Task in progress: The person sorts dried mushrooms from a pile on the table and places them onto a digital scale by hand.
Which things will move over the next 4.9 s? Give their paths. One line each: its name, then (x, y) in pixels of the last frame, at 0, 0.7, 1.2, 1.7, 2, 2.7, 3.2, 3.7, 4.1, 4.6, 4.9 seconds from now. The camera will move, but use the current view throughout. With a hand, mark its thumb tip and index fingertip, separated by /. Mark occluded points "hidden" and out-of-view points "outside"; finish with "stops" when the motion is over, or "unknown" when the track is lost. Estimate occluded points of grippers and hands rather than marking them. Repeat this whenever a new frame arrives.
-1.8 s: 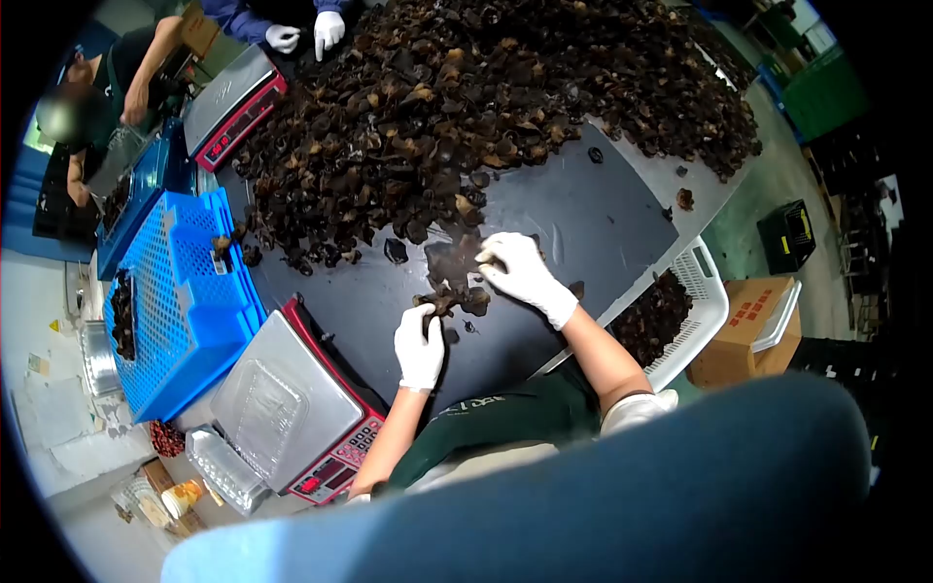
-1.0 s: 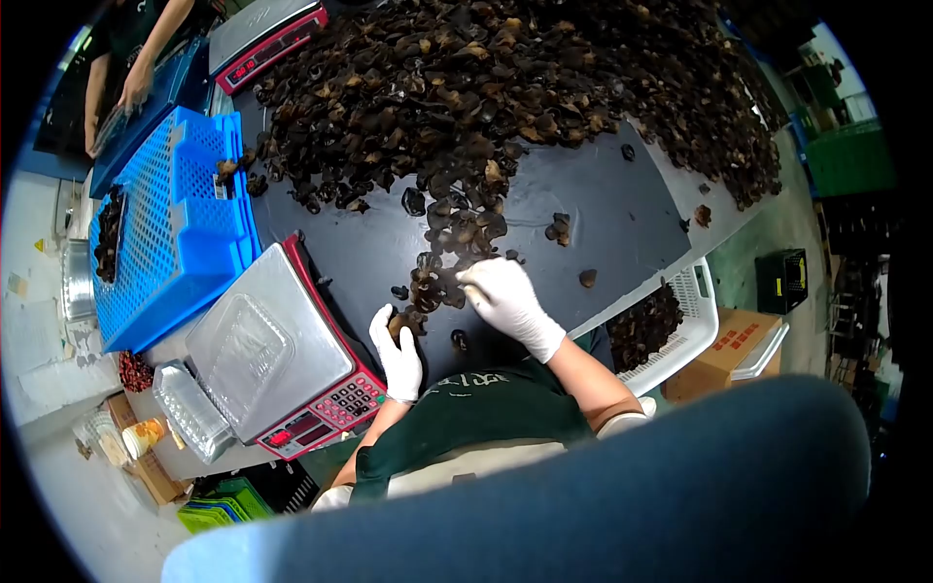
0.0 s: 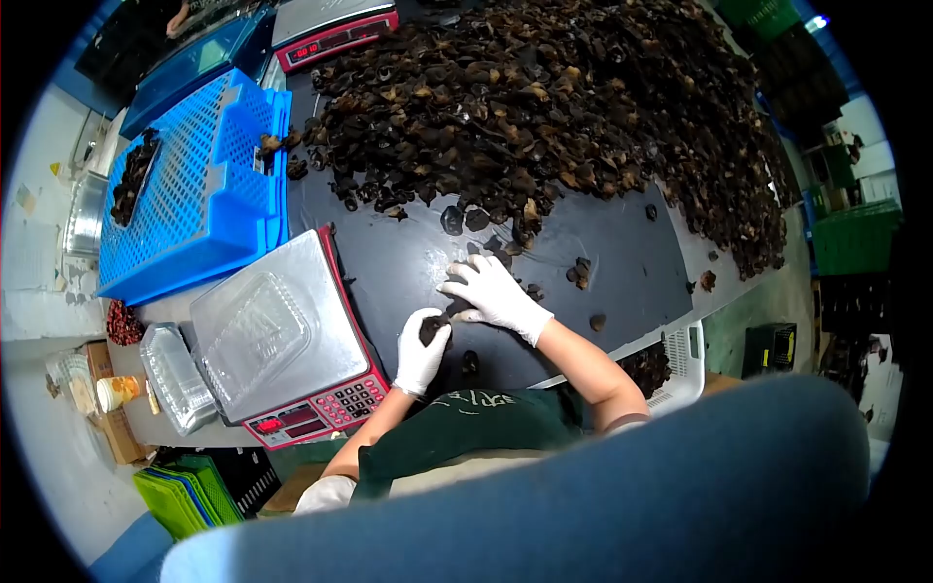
handful of dark mushrooms: (433, 329) (264, 323) (258, 346) (257, 350) (256, 353) (258, 354) (258, 354) (258, 354) hidden hidden hidden
handful of dark mushrooms: (466, 299) (462, 252) (286, 315) (291, 327) (291, 327) (291, 327) (291, 327) (291, 327) hidden hidden hidden
handful of dark mushrooms: hidden hidden hidden hidden hidden (505, 215) (475, 265) (326, 360) (242, 355) (193, 375) (203, 371)
small bunch of dark mushrooms: hidden hidden hidden hidden hidden (584, 253) (551, 241) (532, 227) (302, 326) (295, 320) (299, 316)
left hand: (447, 327)/(438, 311) (276, 328)/(264, 307) (274, 352)/(244, 324) (239, 356)/(218, 334) (293, 335)/(269, 303) (512, 250)/(506, 221) (440, 236)/(472, 242) (322, 326)/(373, 327) (268, 363)/(250, 334) (233, 379)/(201, 353) (271, 386)/(222, 333)
right hand: (461, 315)/(443, 282) (471, 224)/(440, 220) (271, 333)/(255, 299) (457, 218)/(459, 194) (476, 258)/(475, 235) (542, 265)/(558, 240) (543, 239)/(550, 232) (525, 222)/(524, 213) (301, 347)/(284, 336) (309, 330)/(281, 287) (322, 329)/(310, 301)

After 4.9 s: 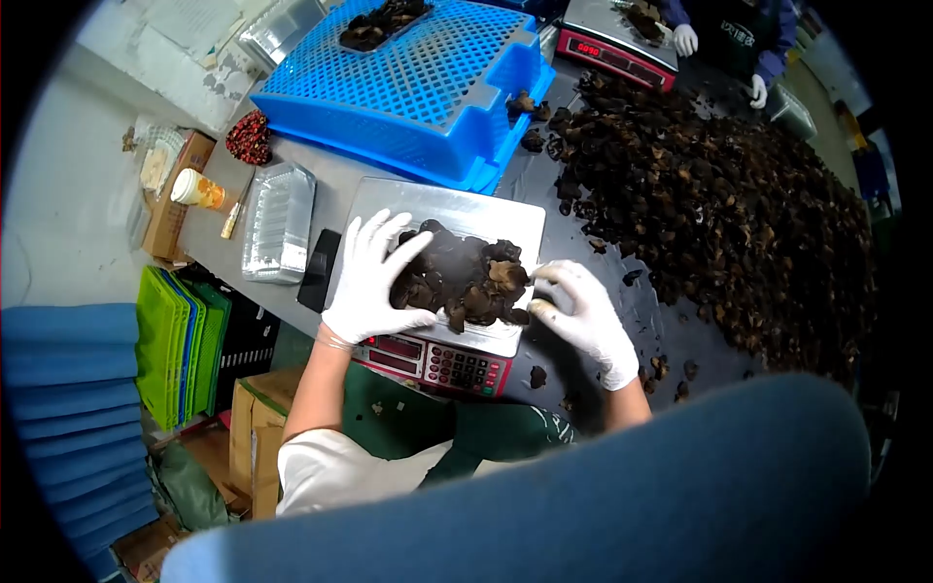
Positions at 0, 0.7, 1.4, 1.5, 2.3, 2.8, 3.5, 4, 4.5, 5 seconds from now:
clear plastic tray: (450, 273) (450, 273) (450, 261) (447, 233) (401, 32) stops
clear plastic tray: hidden hidden hidden hidden (278, 217) (289, 221) (428, 247) (480, 273) stops
handful of dark mushrooms: (432, 273) (432, 273) (423, 259) (420, 229) (387, 37) stops
small bunch of dark mushrooms: (496, 277) (496, 277) (499, 259) (499, 228) (426, 23) hidden hidden hidden hidden hidden
handful of dark mushrooms: (627, 383) (627, 383) (627, 383) (627, 383) (627, 383) (627, 383) (627, 383) (632, 386) (610, 363) (632, 368)
left hand: (434, 317)/(428, 236) (462, 327)/(462, 237) (364, 267)/(368, 251) (355, 240)/(358, 226) (299, 166)/(289, 157) (283, 212)/(283, 216) (377, 281)/(382, 267) (632, 395)/(653, 382) (640, 357)/(647, 353) (662, 383)/(673, 377)
right hand: (534, 307)/(537, 276) (616, 316)/(622, 298) (525, 300)/(529, 259) (527, 263)/(528, 227) (593, 234)/(585, 222) (711, 362)/(709, 351) (705, 372)/(707, 360) (649, 393)/(654, 393) (685, 375)/(709, 367) (716, 423)/(716, 422)

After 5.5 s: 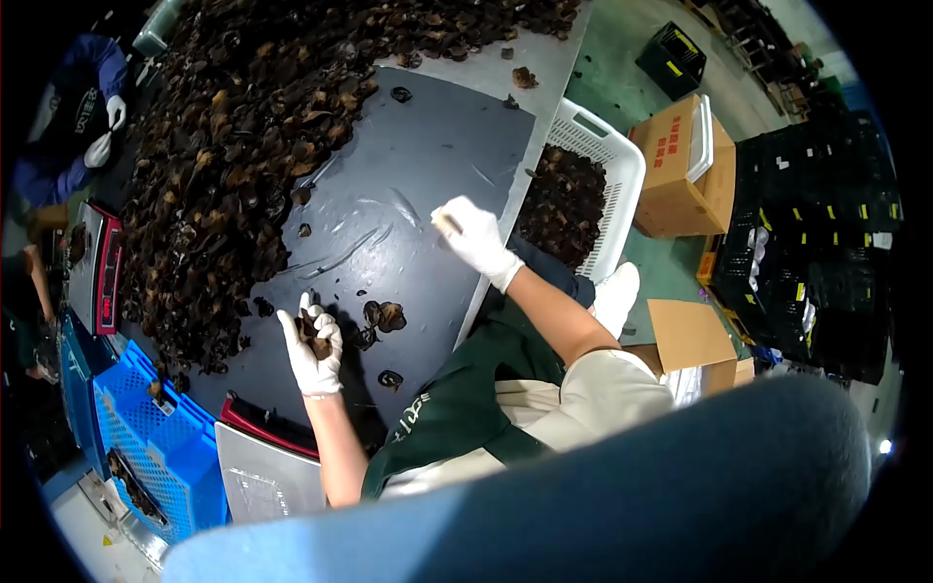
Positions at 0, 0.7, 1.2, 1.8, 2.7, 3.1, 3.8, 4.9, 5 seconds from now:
handful of dark mushrooms: (315, 335) (358, 345) (358, 364) (366, 390) (386, 399) (298, 481) (264, 511) stops
small bunch of dark mushrooms: hidden hidden hidden hidden hidden (367, 403) (367, 403) (307, 487) (265, 532)
left hand: (278, 312)/(302, 296) (362, 345)/(348, 327) (351, 356)/(357, 357) (346, 376)/(354, 361) (366, 385)/(371, 359) (280, 480)/(266, 469) (326, 463)/(306, 448) (314, 472)/(318, 467) (249, 525)/(251, 523)
right hand: (435, 220)/(438, 215) (399, 302)/(408, 285) (400, 297)/(403, 292) (385, 332)/(370, 322) (370, 415)/(337, 368) (363, 336)/(339, 320) (380, 344)/(366, 348) (348, 401)/(326, 399) (349, 400)/(331, 401)

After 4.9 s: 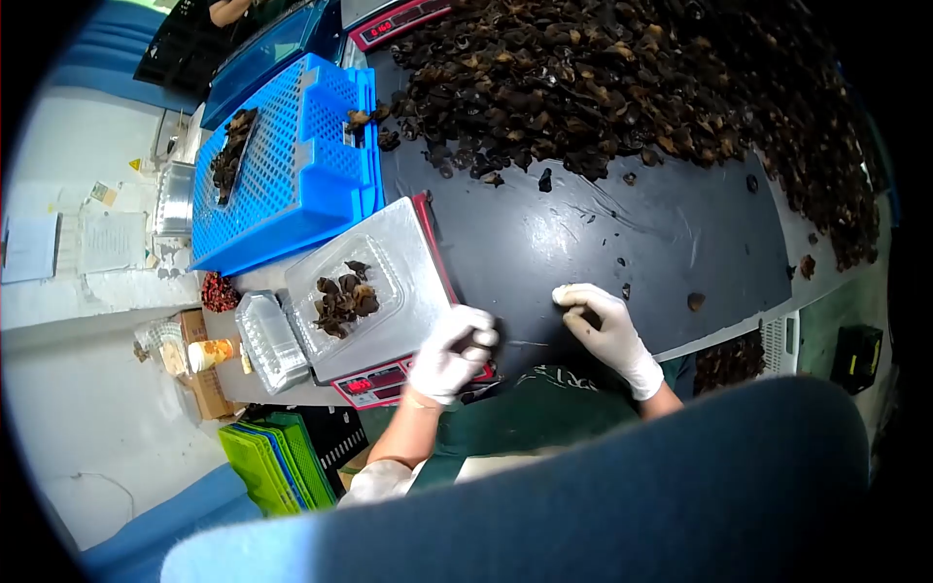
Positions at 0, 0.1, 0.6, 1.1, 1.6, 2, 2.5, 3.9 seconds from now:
small bunch of dark mushrooms: (472, 340) (366, 325) (310, 332) (312, 335) hidden hidden hidden hidden
left hand: (483, 334)/(488, 333) (350, 301)/(353, 300) (312, 323)/(302, 309) (473, 360)/(472, 337) (319, 323)/(310, 311) (582, 263)/(572, 222) (690, 398)/(713, 379) (659, 300)/(669, 274)
right hand: (568, 320)/(559, 300) (556, 317)/(547, 303) (515, 381)/(497, 332) (511, 356)/(510, 339) (490, 345)/(492, 298) (644, 289)/(680, 267) (693, 411)/(713, 408) (728, 359)/(738, 368)

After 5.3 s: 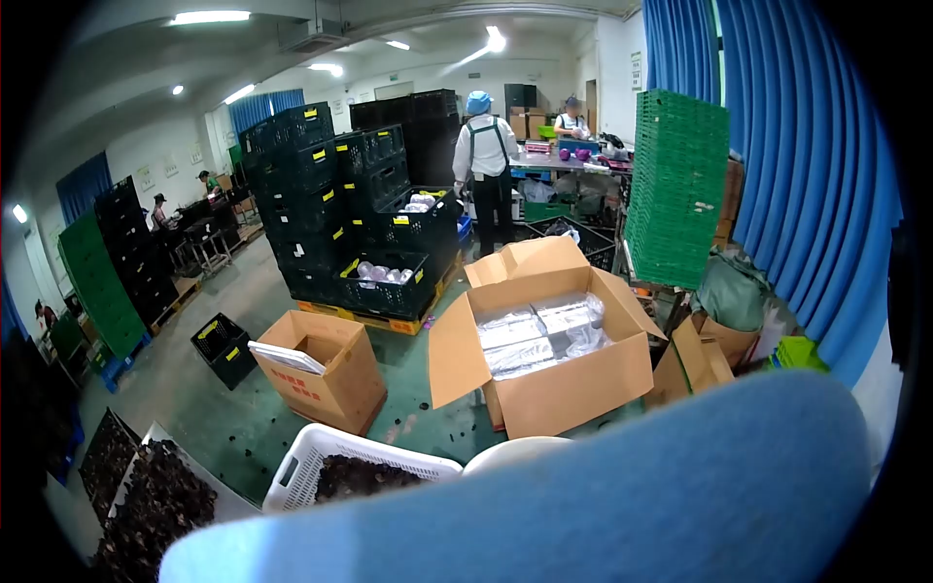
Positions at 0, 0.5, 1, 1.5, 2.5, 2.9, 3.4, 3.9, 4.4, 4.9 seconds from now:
right hand: (438, 518)/(441, 503) (466, 440)/(467, 434) (504, 405)/(502, 405) (544, 482)/(543, 485) (288, 572)/(276, 575) outside outside outside outside outside

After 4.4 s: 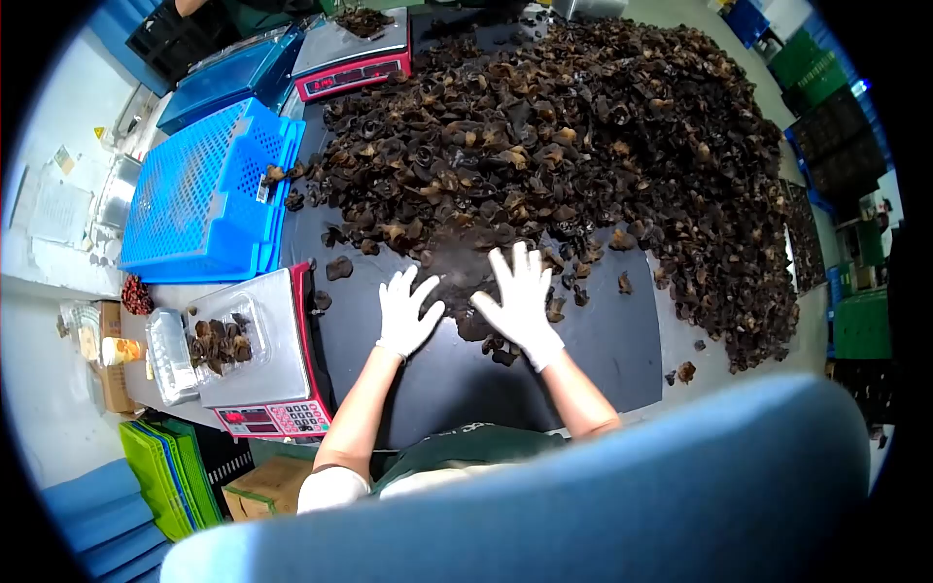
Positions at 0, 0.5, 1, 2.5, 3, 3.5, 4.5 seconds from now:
large clump of dark mushrooms: (465, 284) (419, 349) (438, 336) stops
left hand: (435, 305)/(430, 279) (426, 422)/(400, 388) (430, 421)/(390, 389) (395, 417)/(384, 383) (391, 408)/(381, 370) (373, 388)/(360, 357) (356, 347)/(357, 336)
right hand: (479, 297)/(496, 254) (452, 381)/(455, 341) (449, 344)/(443, 305) (444, 421)/(429, 399) (496, 401)/(503, 377) (553, 418)/(538, 422) (438, 329)/(431, 318)

